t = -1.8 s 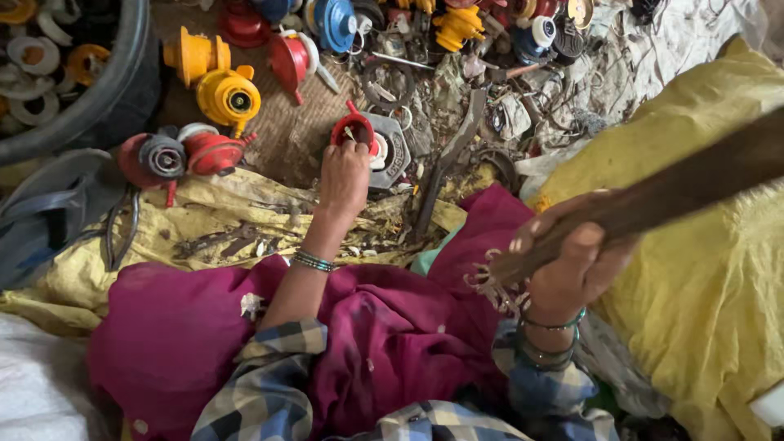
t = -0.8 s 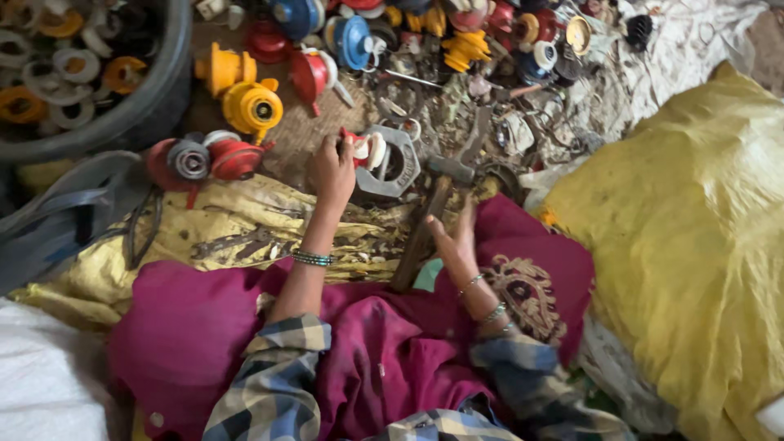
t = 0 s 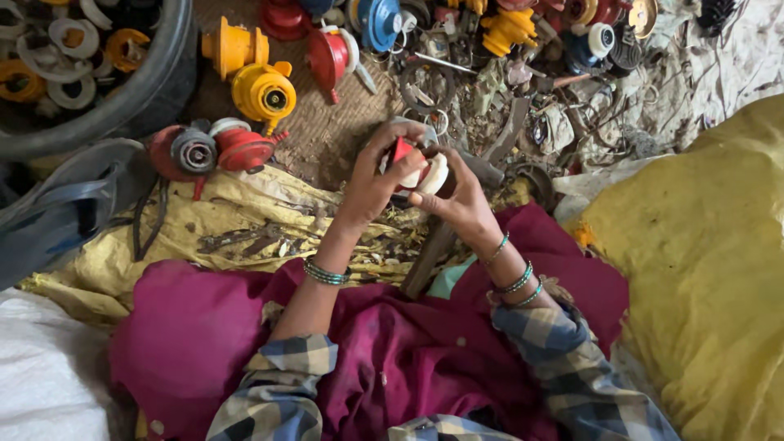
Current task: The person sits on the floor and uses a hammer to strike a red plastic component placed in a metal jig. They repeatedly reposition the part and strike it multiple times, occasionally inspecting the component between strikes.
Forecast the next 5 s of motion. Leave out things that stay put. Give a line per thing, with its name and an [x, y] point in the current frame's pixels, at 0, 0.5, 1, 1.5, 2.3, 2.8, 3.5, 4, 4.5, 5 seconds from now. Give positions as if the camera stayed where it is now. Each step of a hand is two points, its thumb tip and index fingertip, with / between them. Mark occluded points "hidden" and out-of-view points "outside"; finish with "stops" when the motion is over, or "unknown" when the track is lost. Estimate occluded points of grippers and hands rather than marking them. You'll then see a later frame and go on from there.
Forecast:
hammer with wooden handle: [439, 239] [439, 239] [439, 239] [439, 239] [439, 239] [442, 225] [463, 245] [520, 212] [652, 238] [492, 224]
red gas regulator body: [404, 159] [399, 172] [402, 154] [403, 150] [402, 133] [408, 137] [413, 134] stops
white plastic ring collar: [432, 175] [421, 169] [430, 154] [430, 158] [422, 146] [426, 151] [432, 147] stops
left hand: [418, 155]/[418, 136] [391, 143]/[395, 145] [424, 160]/[402, 114] [421, 150]/[410, 122] [404, 150]/[395, 156] [414, 156]/[401, 154] [424, 149]/[412, 146] [419, 151]/[413, 148] stops
right hand: [412, 199]/[425, 150] [405, 188]/[413, 151] [412, 172]/[433, 132] [418, 170]/[422, 138] [447, 159]/[443, 149] [440, 220]/[437, 216] [471, 182]/[460, 190] [492, 201]/[484, 203] [565, 237]/[571, 223] [488, 227]/[494, 207]

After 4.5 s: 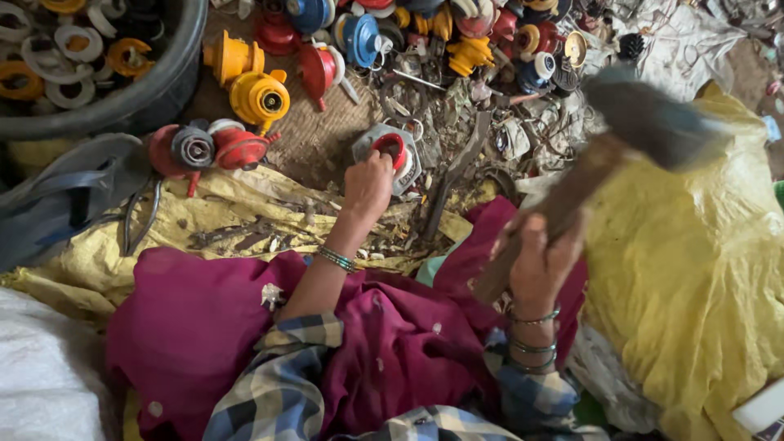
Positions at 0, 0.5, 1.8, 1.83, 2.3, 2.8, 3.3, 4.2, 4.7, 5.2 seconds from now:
hammer with wooden handle: [588, 178] [468, 203] [454, 205] [460, 200] [439, 201] [441, 220] [428, 232] stops
red gas regulator body: [390, 151] [391, 149] [391, 155] [390, 155] [385, 156] [379, 152] [404, 162] [399, 163] [400, 170] [368, 168]
white plastic ring collar: [407, 162] [409, 159] [409, 164] [408, 163] [406, 164] [398, 158] [429, 168] [415, 181] [430, 170] [446, 158]
left hand: [394, 165]/[388, 168] [391, 164]/[390, 167] [387, 174]/[385, 175] [388, 176]/[386, 175] [391, 181]/[385, 176] [384, 148]/[374, 151] [400, 143]/[395, 149] [411, 164]/[400, 135] [393, 154]/[397, 153] [344, 137]/[371, 142]
right hand: [527, 220]/[530, 209] [461, 225]/[464, 209] [448, 225]/[450, 215] [454, 225]/[455, 215] [433, 219]/[440, 208] [442, 213]/[430, 219] [416, 194]/[424, 141] [405, 196]/[402, 164] [418, 168]/[411, 161] [475, 133]/[437, 139]

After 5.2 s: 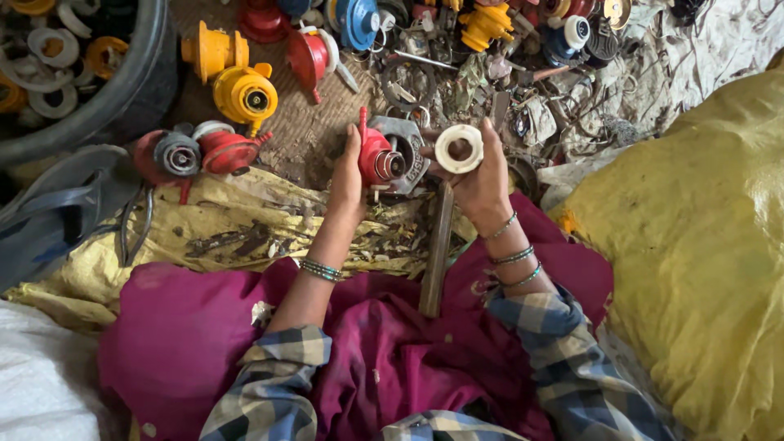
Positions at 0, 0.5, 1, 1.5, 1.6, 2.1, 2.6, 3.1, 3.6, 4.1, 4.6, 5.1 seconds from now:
red gas regulator body: [376, 158] [371, 146] [393, 141] [394, 141] [390, 149] [366, 134] [379, 128] [418, 148] [415, 141] [414, 147] [432, 128] [437, 145]
white plastic ring collar: [459, 148] [424, 184] hidden hidden hidden hidden hidden hidden hidden hidden hidden hidden
small white plastic knob: hidden hidden hidden hidden hidden hidden hidden hidden [386, 137] [388, 138] [428, 106] [439, 113]
left hand: [347, 126]/[379, 129] [345, 116]/[378, 129] [366, 108]/[390, 121] [395, 130]/[387, 111] [378, 124]/[379, 105] [345, 105]/[349, 104] [353, 91]/[372, 97] [425, 160]/[423, 95] [397, 152]/[376, 78] [309, 92]/[279, 68] [355, 123]/[347, 109] [347, 151]/[347, 150]
right hand: [492, 119]/[449, 126] [423, 185]/[422, 161] [407, 90]/[405, 64] [405, 164]/[404, 144] [402, 168]/[406, 143] [428, 150]/[416, 149] outside [424, 150]/[434, 99] [395, 178]/[423, 106] [390, 157]/[404, 122] [426, 140]/[435, 98] [465, 121]/[429, 106]

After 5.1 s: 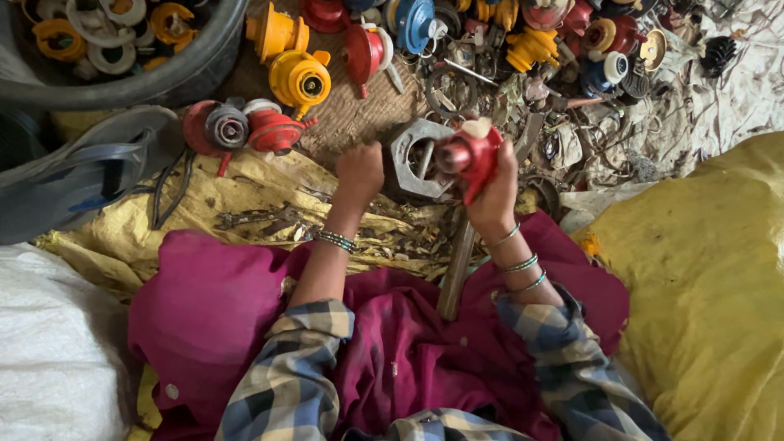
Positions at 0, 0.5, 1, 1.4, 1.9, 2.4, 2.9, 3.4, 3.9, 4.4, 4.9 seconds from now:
hammer with wooden handle: [462, 247] [462, 247] [462, 247] [462, 247] [462, 247] [478, 244] [483, 237] [452, 231] [442, 235] [672, 306] [534, 240]
red gas regulator body: [472, 158] [436, 169] [460, 149] [427, 145] [396, 144] [394, 153] [391, 156] [393, 156] [391, 155] [387, 157] [385, 155]
small white plastic knob: [478, 127] [416, 162] [495, 134] [450, 130] [422, 148] [420, 159] [418, 164] [420, 165] [416, 163] stops
left hand: [375, 153]/[376, 152] [377, 142]/[364, 135] [457, 163]/[451, 123] [449, 171]/[437, 133] [403, 169]/[394, 131] [406, 180]/[382, 116] [393, 175]/[377, 139] [394, 174]/[376, 137] [396, 170]/[380, 139] [391, 177]/[370, 135] [387, 175]/[367, 131]
right hand: [503, 138]/[468, 120] [423, 178]/[443, 135] [494, 138]/[458, 123] [457, 146]/[436, 134] [493, 206]/[506, 189] [476, 203]/[460, 205] [446, 232]/[466, 209] [433, 230]/[451, 203] [428, 223]/[451, 202] [498, 233]/[523, 217] [477, 232]/[495, 211]

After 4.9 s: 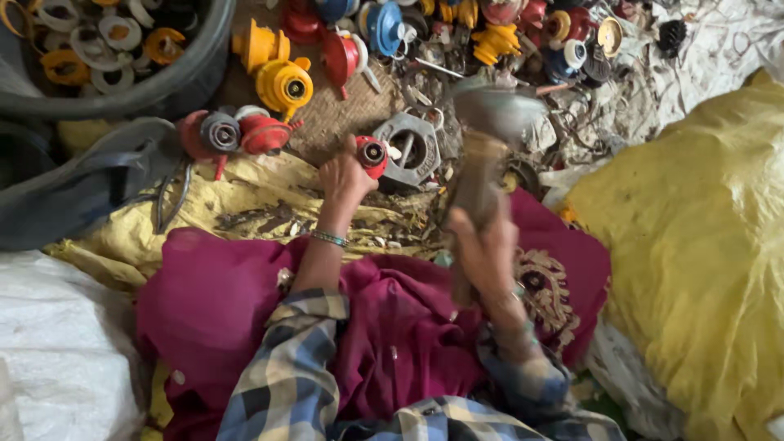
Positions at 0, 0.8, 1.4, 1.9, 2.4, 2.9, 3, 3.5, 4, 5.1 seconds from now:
hammer with wooden handle: [481, 169] [596, 158] [468, 189] [488, 178] [479, 179] [442, 196] [453, 194] [447, 192] [427, 204] [427, 204]
red gas regulator body: [371, 156] [370, 156] [371, 156] [371, 159] [373, 158] [355, 158] [359, 162] [369, 134] [355, 148] [344, 130]
left hand: [375, 175]/[352, 135] [375, 178]/[352, 139] [370, 166]/[348, 133] [375, 178]/[353, 142] [373, 176]/[352, 147] [360, 168]/[338, 146] [355, 166]/[335, 147] [387, 172]/[376, 137] [390, 184]/[364, 131] [380, 148]/[326, 95]
right hand: [460, 212]/[476, 191] [526, 212]/[535, 187] [460, 201]/[462, 202] [454, 214]/[468, 197] [472, 204]/[472, 196] [435, 211]/[441, 204] [446, 208]/[448, 209] [434, 210]/[458, 194] [430, 155]/[426, 145] [459, 103]/[457, 88]

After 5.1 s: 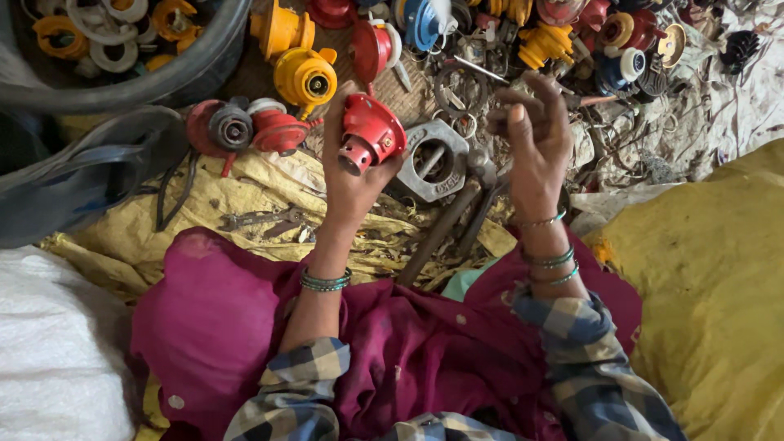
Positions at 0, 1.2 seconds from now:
red gas regulator body: [369, 132] [344, 109]
left hand: [406, 155]/[352, 92] [373, 129]/[376, 128]
right hand: [503, 116]/[503, 98] [499, 135]/[496, 133]

